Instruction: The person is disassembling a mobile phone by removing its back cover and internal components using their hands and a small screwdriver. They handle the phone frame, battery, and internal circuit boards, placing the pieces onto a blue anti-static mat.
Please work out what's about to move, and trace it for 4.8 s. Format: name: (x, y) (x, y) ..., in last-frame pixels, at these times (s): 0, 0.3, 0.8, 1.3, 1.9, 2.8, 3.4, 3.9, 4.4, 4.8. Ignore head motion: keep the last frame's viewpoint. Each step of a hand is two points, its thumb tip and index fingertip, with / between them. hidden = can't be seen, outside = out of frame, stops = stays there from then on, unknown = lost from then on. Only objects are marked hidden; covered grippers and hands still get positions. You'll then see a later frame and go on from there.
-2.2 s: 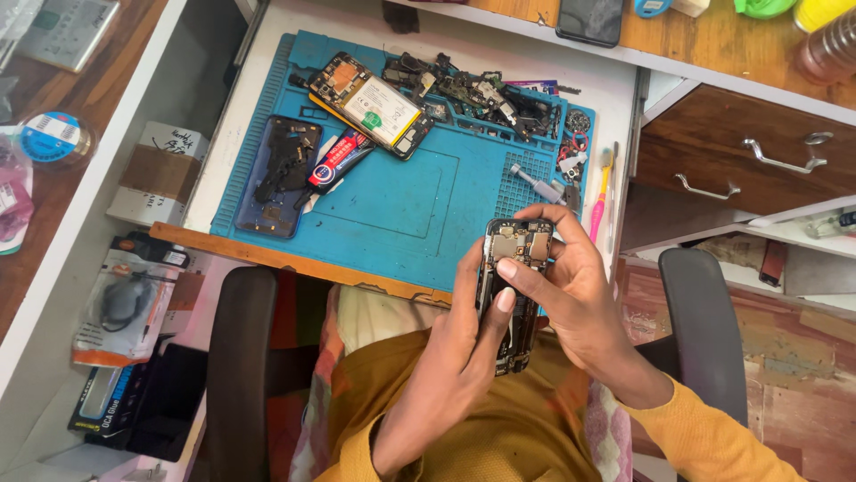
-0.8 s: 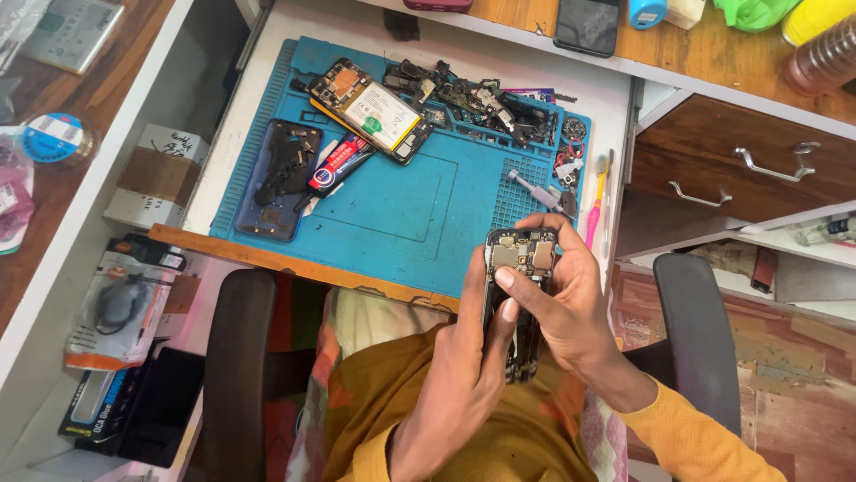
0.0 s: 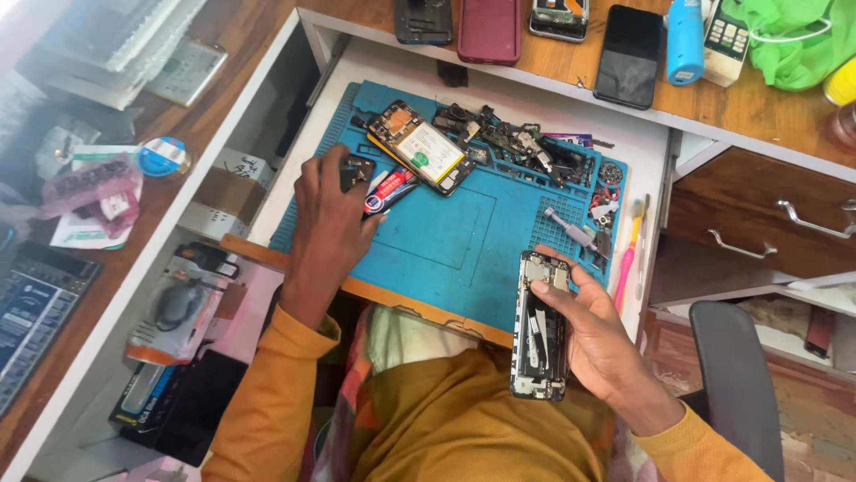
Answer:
opened phone frame with circuit board: (540, 325) (540, 328) (530, 334) (530, 331) (531, 331) (532, 335) (533, 332) (545, 323) (524, 309) (518, 315)
dark blue phone back cover: (353, 171) (353, 171) (353, 171) (339, 199) (353, 189) (331, 203) (458, 239) (444, 239) stops
red glue tube: (388, 189) (387, 193) (414, 130) stops
left hand: (379, 222)/(364, 182) (375, 216)/(369, 186) (385, 127)/(391, 98) (367, 171)/(337, 117) (359, 200)/(328, 143) (345, 236)/(294, 163) (452, 282)/(440, 198) (514, 290)/(503, 234) (515, 304)/(516, 256) (509, 295)/(508, 278)

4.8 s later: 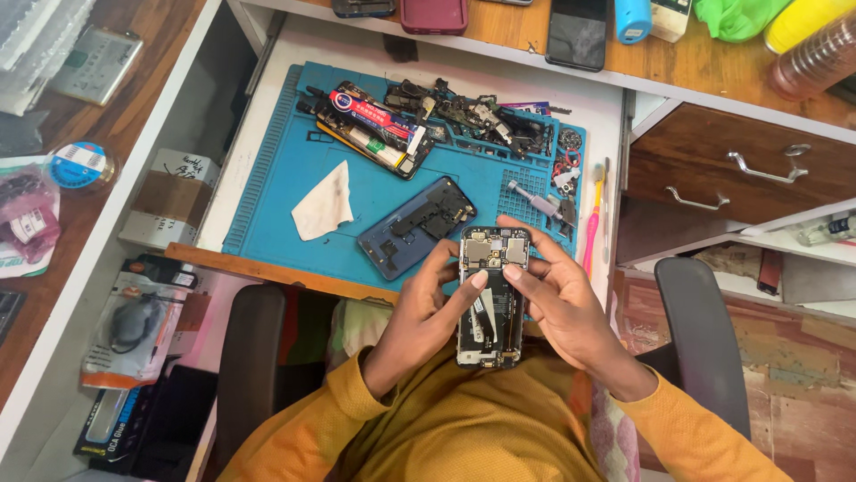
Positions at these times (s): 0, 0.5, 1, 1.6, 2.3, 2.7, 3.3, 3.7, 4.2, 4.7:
opened phone frame with circuit board: (492, 297) (484, 301) (356, 260) (354, 258) (360, 261) (400, 278) (428, 291) (434, 291) (437, 292) (442, 293)
left hand: (482, 278)/(480, 260) (475, 269)/(472, 258) (313, 199)/(342, 200) (313, 204)/(334, 197) (325, 205)/(346, 205) (399, 237)/(391, 206) (430, 252)/(421, 211) (437, 268)/(411, 194) (441, 277)/(405, 190) (448, 278)/(409, 194)
right hand: (511, 270)/(503, 224) (499, 270)/(493, 225) (447, 220)/(437, 198) (461, 206)/(435, 193) (450, 213)/(451, 203) (477, 199)/(465, 196) (469, 247)/(452, 226) (453, 265)/(442, 235) (452, 265)/(442, 238) (451, 263)/(440, 248)

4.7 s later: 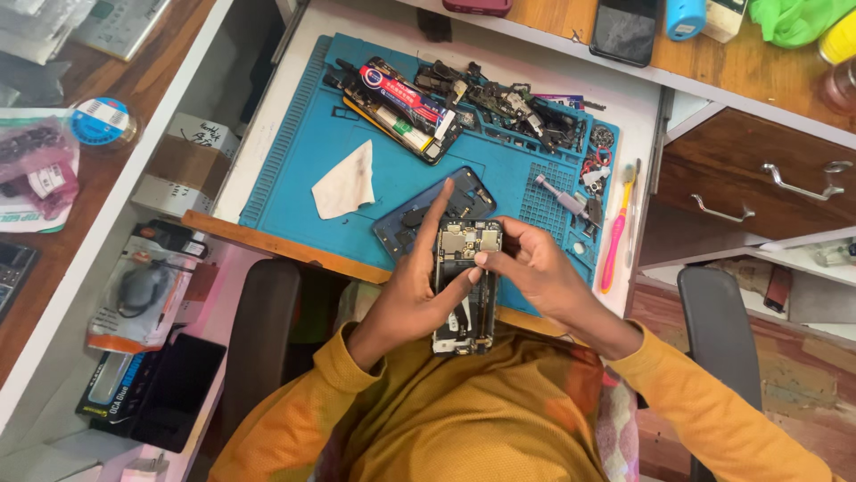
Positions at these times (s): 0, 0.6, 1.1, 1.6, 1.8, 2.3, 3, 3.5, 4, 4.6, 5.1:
left hand: (477, 273)/(444, 181) (470, 256)/(429, 174) (479, 261)/(459, 194) (479, 260)/(474, 203) (477, 259)/(464, 196) (476, 260)/(465, 199) (472, 254)/(464, 200) (475, 253)/(465, 198) (466, 247)/(467, 213) stops
right hand: (477, 257)/(466, 240) (517, 221)/(506, 199) (497, 234)/(489, 219) (491, 241)/(487, 233) (490, 245)/(489, 236) (484, 244)/(489, 242) (490, 241)/(477, 219) (491, 238)/(476, 213) (484, 243)/(482, 214) (488, 243)/(478, 217) (482, 244)/(472, 220)

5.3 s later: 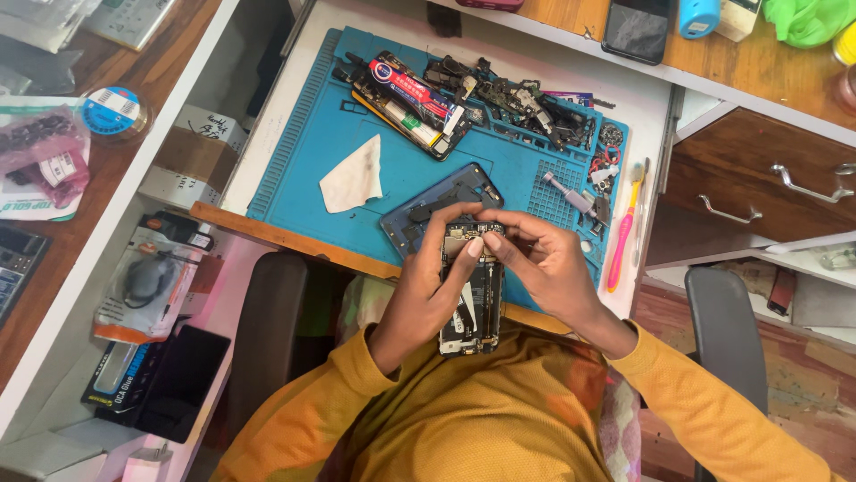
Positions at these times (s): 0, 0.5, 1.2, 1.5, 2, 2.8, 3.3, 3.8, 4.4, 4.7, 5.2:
opened phone frame with circuit board: (471, 289) (472, 293) (476, 297) (477, 298) (477, 298) (431, 283) (429, 277) (445, 284) (460, 307) stops
left hand: (477, 242)/(474, 205) (474, 247)/(473, 205) (481, 252)/(478, 198) (478, 255)/(468, 200) (481, 254)/(469, 196) (432, 213)/(436, 211) (406, 202)/(422, 191) (435, 222)/(437, 195) (448, 226)/(487, 219) stops
right hand: (491, 239)/(479, 213) (489, 247)/(478, 220) (487, 248)/(481, 233) (489, 245)/(479, 232) (489, 243)/(478, 231) (531, 192)/(527, 177) (488, 199)/(491, 193) (509, 206)/(498, 199) (488, 246)/(477, 229) (480, 246)/(480, 225) (485, 241)/(479, 227)

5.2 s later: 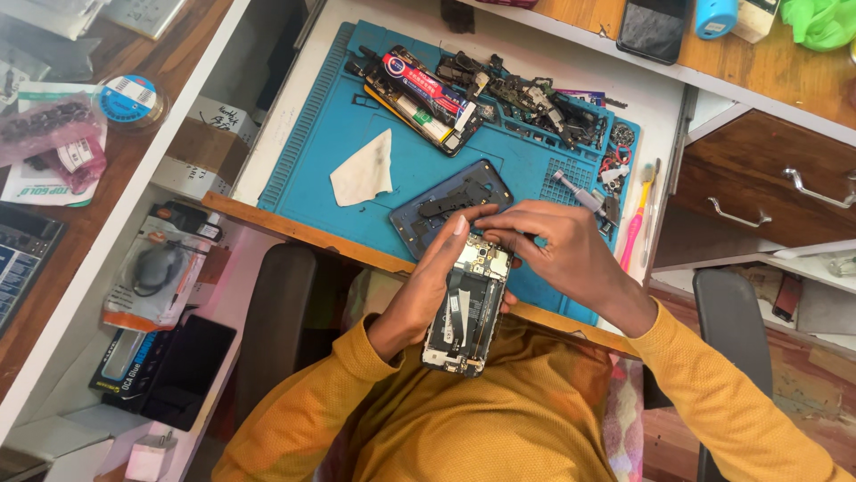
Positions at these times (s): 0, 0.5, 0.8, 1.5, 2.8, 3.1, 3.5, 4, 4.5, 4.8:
left hand: (456, 222)/(495, 210) (454, 220)/(487, 206) (459, 220)/(489, 204) (458, 221)/(478, 200) (458, 224)/(481, 197) (466, 226)/(488, 206) (478, 237)/(490, 210) (479, 236)/(492, 208) (471, 232)/(488, 207) (462, 228)/(487, 206)
right hand: (494, 237)/(488, 223) (487, 243)/(479, 233) (484, 242)/(477, 240) (483, 244)/(471, 240) (477, 242)/(470, 252) (493, 234)/(472, 235) (487, 240)/(470, 245) (496, 241)/(470, 235) (494, 241)/(467, 229) (486, 253)/(463, 229)

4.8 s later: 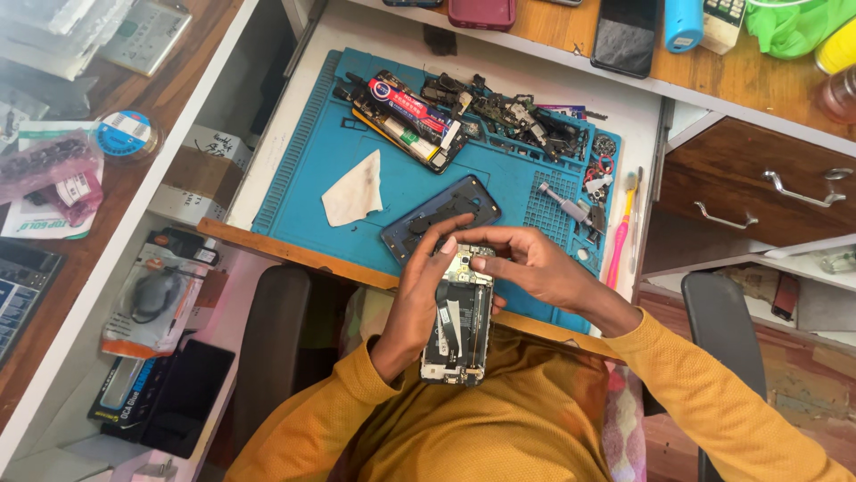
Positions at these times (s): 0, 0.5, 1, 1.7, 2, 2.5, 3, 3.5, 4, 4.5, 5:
opened phone frame with circuit board: (457, 315) (457, 314) (459, 314) (455, 309) (455, 303) (453, 303) (452, 304) (454, 305) (452, 301) (415, 264) (444, 239)
left hand: (447, 240)/(472, 218) (430, 232)/(472, 220) (433, 232)/(479, 226) (427, 232)/(464, 218) (424, 239)/(449, 210) (421, 235)/(454, 214) (418, 235)/(453, 219) (414, 234)/(455, 225) (420, 228)/(448, 217) (386, 220)/(364, 186) (474, 270)/(439, 206)
right hand: (473, 263)/(451, 241) (476, 257)/(450, 243) (485, 255)/(460, 239) (477, 251)/(452, 230) (468, 269)/(452, 225) (469, 270)/(455, 226) (464, 273)/(459, 223) (462, 273)/(452, 237) (460, 269)/(450, 228) (469, 307)/(449, 280) (504, 275)/(480, 256)

